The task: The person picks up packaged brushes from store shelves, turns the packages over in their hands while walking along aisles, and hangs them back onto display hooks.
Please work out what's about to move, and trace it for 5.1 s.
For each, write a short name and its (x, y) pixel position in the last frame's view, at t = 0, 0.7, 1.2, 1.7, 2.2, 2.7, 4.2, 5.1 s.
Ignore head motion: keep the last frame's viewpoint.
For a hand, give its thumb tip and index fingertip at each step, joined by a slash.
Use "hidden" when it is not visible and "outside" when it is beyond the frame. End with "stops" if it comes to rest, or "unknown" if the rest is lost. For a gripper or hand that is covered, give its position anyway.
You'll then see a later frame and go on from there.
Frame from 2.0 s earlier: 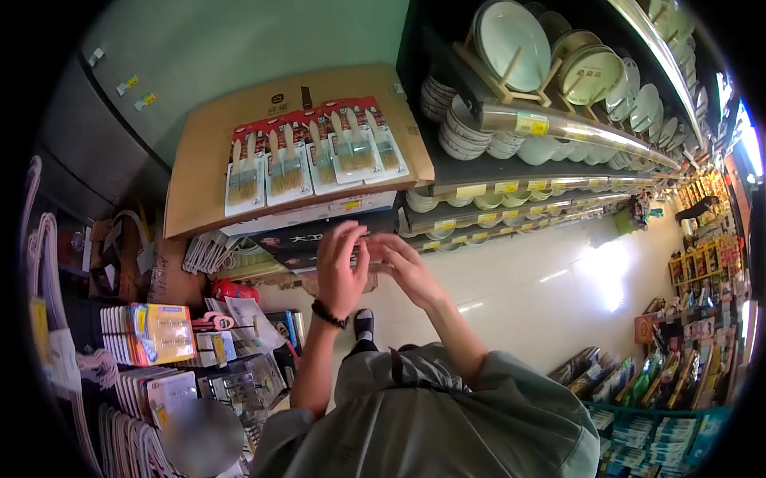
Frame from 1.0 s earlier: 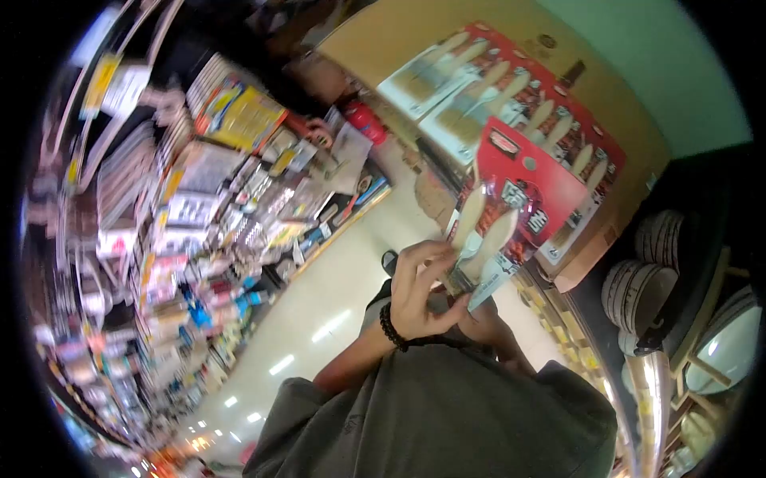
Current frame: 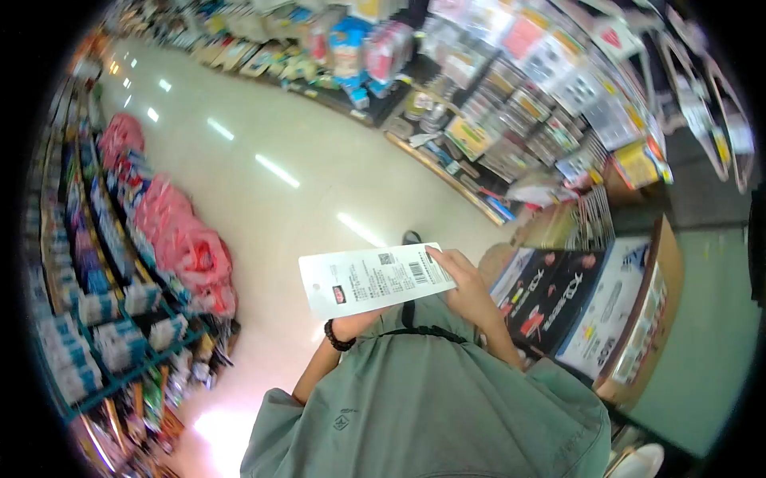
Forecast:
red and white two-brush pack: (376, 278) (204, 158) (176, 140) (141, 97) (129, 75) (121, 66) (108, 55) (136, 19)
left hand: (393, 302)/(385, 269) (199, 205)/(196, 196) (169, 195)/(176, 185) (135, 131)/(139, 126) (125, 93)/(127, 94) (120, 78)/(122, 80) (111, 58)/(109, 61) (135, 21)/(134, 22)
right hand: (447, 279)/(432, 249) (236, 140)/(236, 125) (193, 117)/(189, 108) (155, 84)/(159, 78) (141, 67)/(143, 65) (132, 59)/(133, 58) (116, 50)/(118, 49) (135, 30)/(136, 31)

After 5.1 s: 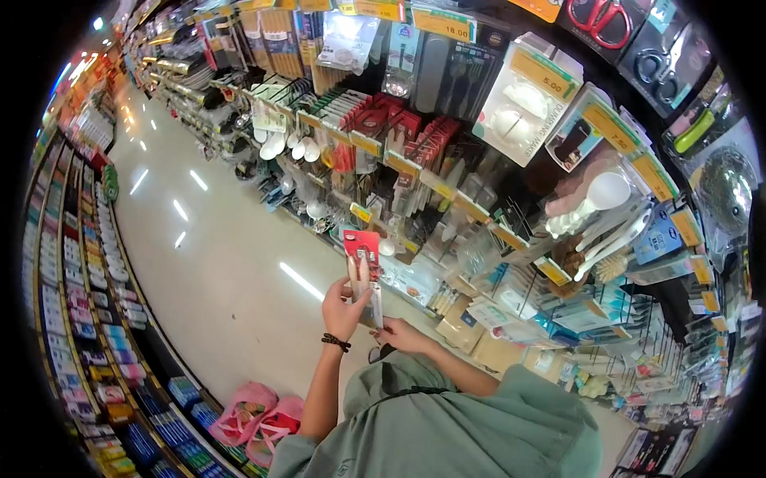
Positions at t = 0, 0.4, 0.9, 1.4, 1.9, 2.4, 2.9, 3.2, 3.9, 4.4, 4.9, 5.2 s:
red and white two-brush pack: (364, 275) (365, 206) (364, 181) (375, 175) (387, 144) (395, 141) hidden hidden hidden hidden hidden hidden
left hand: (368, 292)/(348, 280) (368, 218)/(352, 207) (366, 188)/(351, 171) (371, 178)/(360, 167) (387, 161)/(379, 148) (391, 176)/(376, 167) (388, 352)/(395, 350) (455, 393)/(458, 392) (543, 447)/(544, 449) (593, 463)/(592, 464) (611, 459)/(610, 459) (630, 459)/(631, 459)
right hand: (379, 331)/(373, 327) (366, 261)/(360, 258) (367, 220)/(365, 222) (367, 216)/(368, 211) (360, 237)/(372, 228) (366, 318)/(371, 315) (399, 413)/(398, 409) (413, 435)/(410, 431) (503, 471)/(499, 468) outside outside outside

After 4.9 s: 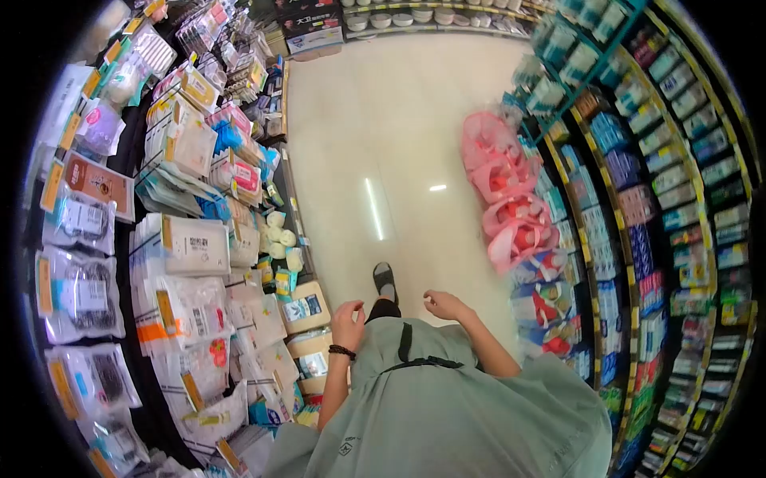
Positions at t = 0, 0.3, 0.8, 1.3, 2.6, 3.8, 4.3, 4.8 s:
left hand: (361, 309)/(360, 304) (328, 209)/(327, 202) (348, 81)/(348, 77) (333, 28)/(333, 27) outside outside outside outside
right hand: (425, 304)/(425, 296) (409, 217)/(408, 215) (368, 85)/(362, 88) (340, 27)/(336, 30) outside outside outside outside

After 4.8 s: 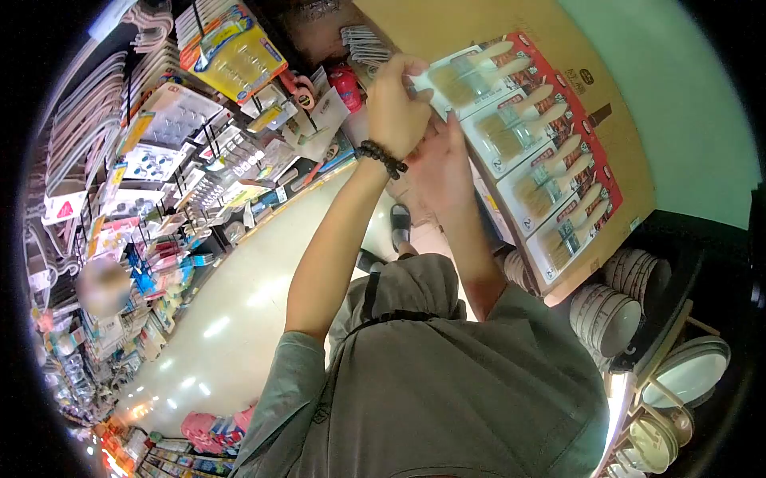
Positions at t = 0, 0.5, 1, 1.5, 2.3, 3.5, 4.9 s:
red and white two-brush pack: (473, 74) (363, 120) (275, 326) (260, 377) (198, 386) (172, 415) (147, 423)
left hand: (423, 90)/(419, 67) (314, 207)/(279, 173) (269, 345)/(244, 331) (250, 403)/(237, 402) (187, 389)/(183, 407) (161, 421)/(163, 429) (142, 427)/(145, 430)
right hand: (452, 110)/(418, 99) (338, 209)/(319, 203) (324, 340)/(323, 329) (272, 395)/(265, 385) (191, 388)/(189, 385) (165, 418)/(165, 419) (142, 424)/(142, 425)

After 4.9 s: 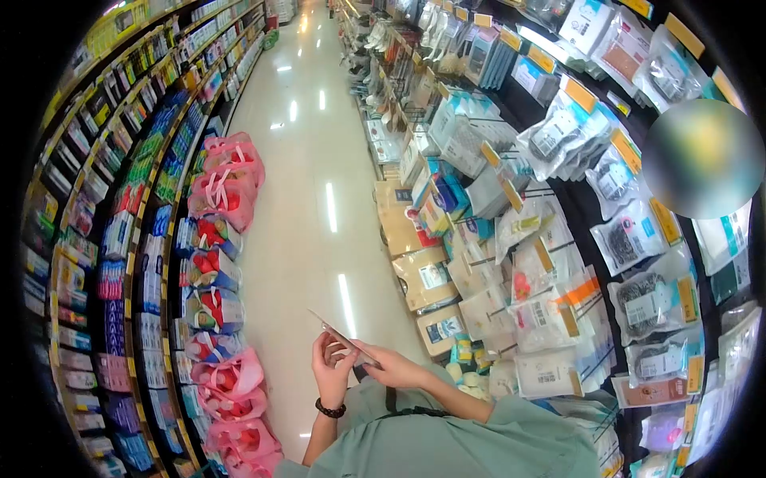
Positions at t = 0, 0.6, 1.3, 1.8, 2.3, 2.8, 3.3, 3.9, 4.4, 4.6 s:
red and white two-brush pack: (346, 341) (330, 193) (322, 114) (322, 79) (339, 58) (375, 52) (385, 41) (388, 41) (400, 39) (405, 41)
left hand: (354, 352)/(330, 331) (339, 208)/(320, 195) (323, 121)/(311, 115) (323, 80)/(316, 78) (339, 61)/(335, 55) (372, 55)/(374, 49) (383, 43)/(385, 38) (385, 42)/(388, 37) (392, 44)/(394, 40) (399, 46)/(402, 45)
right hand: (366, 368)/(353, 338) (342, 226)/(336, 205) (328, 135)/(328, 125) (317, 100)/(319, 103) (332, 73)/(334, 78) (365, 61)/(368, 63) (378, 50)/(383, 52) (379, 49)/(384, 53) (377, 54)/(386, 58) (370, 62)/(377, 64)

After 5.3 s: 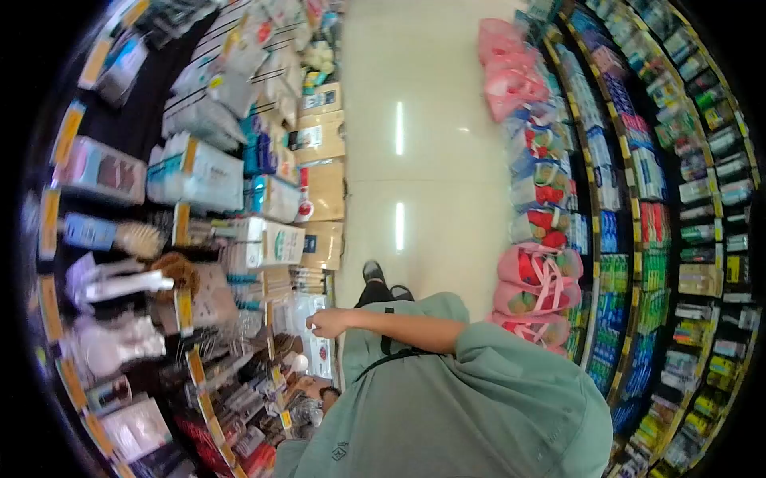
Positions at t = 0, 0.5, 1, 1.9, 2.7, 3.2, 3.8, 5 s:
left hand: (307, 375)/(306, 380) (342, 184)/(341, 182) (383, 85)/(384, 82) outside outside outside outside outside
right hand: (315, 335)/(309, 328) (363, 166)/(363, 167) (404, 73)/(401, 78) outside outside outside outside outside

